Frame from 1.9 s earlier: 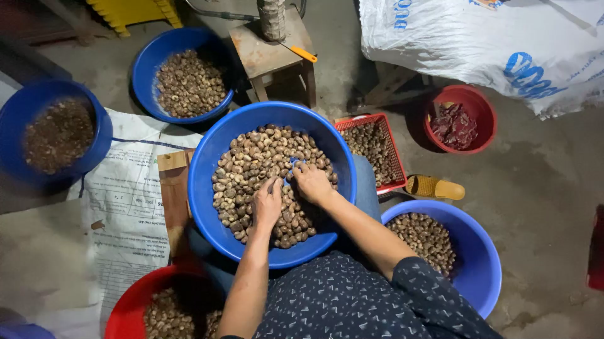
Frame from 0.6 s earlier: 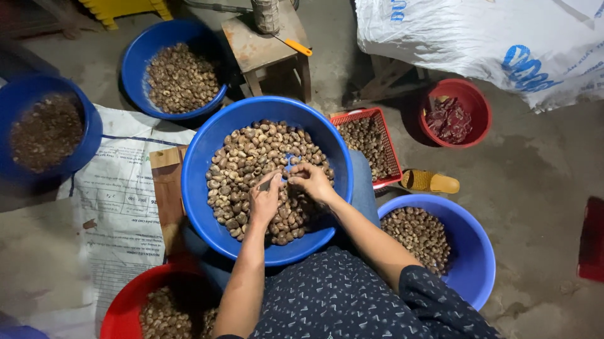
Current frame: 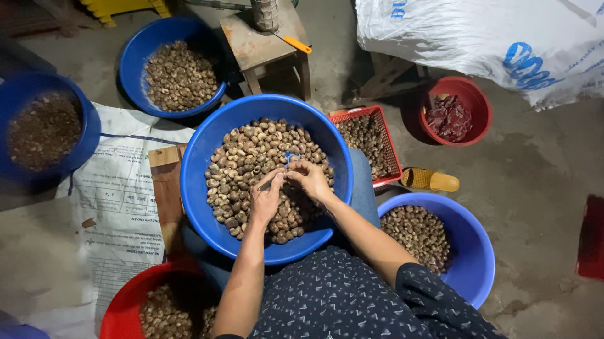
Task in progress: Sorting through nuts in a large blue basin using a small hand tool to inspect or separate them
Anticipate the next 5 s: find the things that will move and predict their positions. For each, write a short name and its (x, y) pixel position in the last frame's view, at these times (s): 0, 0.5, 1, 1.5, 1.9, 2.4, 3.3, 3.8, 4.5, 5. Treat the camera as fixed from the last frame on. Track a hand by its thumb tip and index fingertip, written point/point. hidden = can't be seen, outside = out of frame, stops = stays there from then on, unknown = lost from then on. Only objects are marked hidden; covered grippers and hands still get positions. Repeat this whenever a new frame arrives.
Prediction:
small dark knife: (267, 185) (265, 185) (263, 184) (261, 183) (259, 183) (262, 183) (257, 181) stops

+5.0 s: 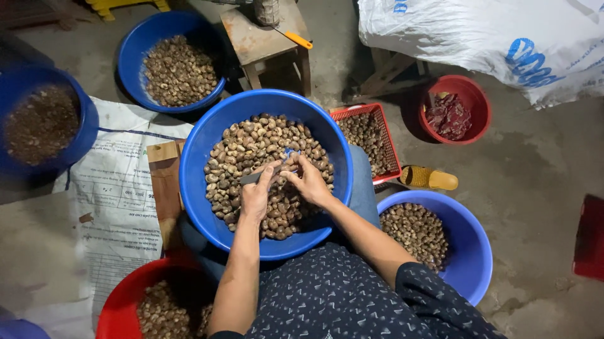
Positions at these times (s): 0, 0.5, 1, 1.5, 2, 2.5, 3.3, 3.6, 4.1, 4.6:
right hand: (284, 172)/(289, 161) (284, 173)/(287, 163) (284, 174)/(289, 166) (286, 173)/(291, 167) (284, 165)/(284, 170) (286, 160)/(287, 169) (281, 164)/(284, 173) (282, 168)/(288, 173) (285, 179)/(293, 171) (286, 179)/(293, 170)

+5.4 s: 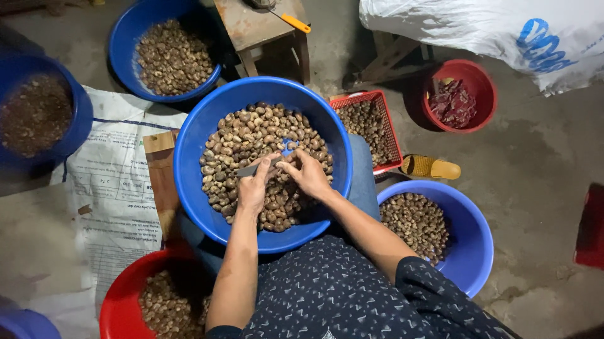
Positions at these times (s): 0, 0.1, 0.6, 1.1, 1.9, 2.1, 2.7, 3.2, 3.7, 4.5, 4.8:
small dark knife: (248, 170) (248, 170) (248, 170) (248, 171) (247, 170) (246, 171) (245, 170) (246, 169) (243, 170) (230, 174) (240, 171)
brown nut: (278, 161) (278, 161) (281, 157) (282, 157) (282, 156) (282, 157) (302, 152) hidden hidden hidden hidden
left hand: (268, 157)/(277, 153) (265, 158)/(273, 154) (267, 158)/(276, 154) (268, 158)/(277, 153) (266, 157)/(275, 153) (266, 157)/(274, 154) (261, 155)/(270, 152) (260, 157)/(268, 154) (257, 154)/(263, 149) (235, 157)/(239, 153) (249, 153)/(253, 150)
right hand: (281, 165)/(288, 162) (281, 163)/(287, 162) (281, 157)/(284, 163) (282, 155)/(286, 165) (282, 155)/(284, 165) (281, 156)/(284, 164) (301, 153)/(306, 149) (404, 193)/(415, 197) (416, 182)/(423, 180) (267, 166)/(266, 160) (271, 158)/(273, 153)

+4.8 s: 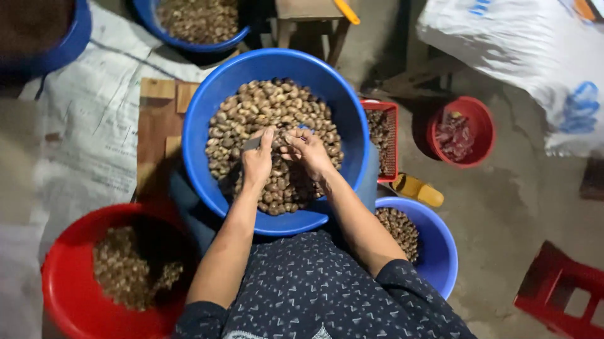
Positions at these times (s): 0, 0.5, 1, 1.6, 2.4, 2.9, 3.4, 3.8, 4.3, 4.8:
small dark knife: (253, 143) (259, 142) (256, 142) (256, 142) (253, 141) (270, 149) (274, 150) (274, 150) (263, 146) (272, 147)
brown nut: (285, 137) (284, 137) (284, 137) (284, 137) (285, 136) (294, 132) (298, 133) (297, 134) (390, 164) hidden
left hand: (268, 127)/(271, 126) (279, 132)/(285, 129) (277, 131)/(284, 129) (278, 132)/(286, 130) (272, 130)/(278, 128) (289, 140)/(291, 133) (299, 141)/(301, 138) (298, 144)/(302, 142) (281, 137)/(285, 136) (291, 141)/(293, 139)
right hand: (286, 139)/(288, 135) (285, 139)/(289, 135) (286, 138)/(292, 131) (288, 138)/(294, 131) (286, 137)/(291, 133) (294, 132)/(293, 142) (298, 131)/(292, 138) (302, 126)/(295, 133) (400, 156)/(388, 159) (413, 217)/(410, 224)

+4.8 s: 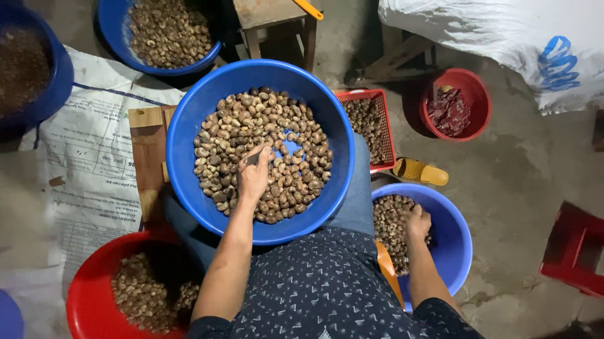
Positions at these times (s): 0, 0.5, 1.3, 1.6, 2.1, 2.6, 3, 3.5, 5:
small dark knife: (253, 159) (249, 157) (245, 157) (246, 156) (247, 157) (246, 157) (241, 156) (239, 156) (235, 155)
left hand: (270, 150)/(273, 147) (263, 147)/(264, 144) (262, 142)/(265, 139) (262, 142)/(265, 139) (265, 143)/(267, 140) (262, 143)/(264, 140) (258, 142)/(262, 138) stops
right hand: (412, 203)/(412, 209) (290, 163)/(293, 155) (272, 143)/(270, 147) (267, 146)/(268, 139) (270, 145)/(269, 136) (271, 145)/(270, 138) (270, 147)/(271, 139) (274, 143)/(274, 138) (273, 140)/(276, 137)

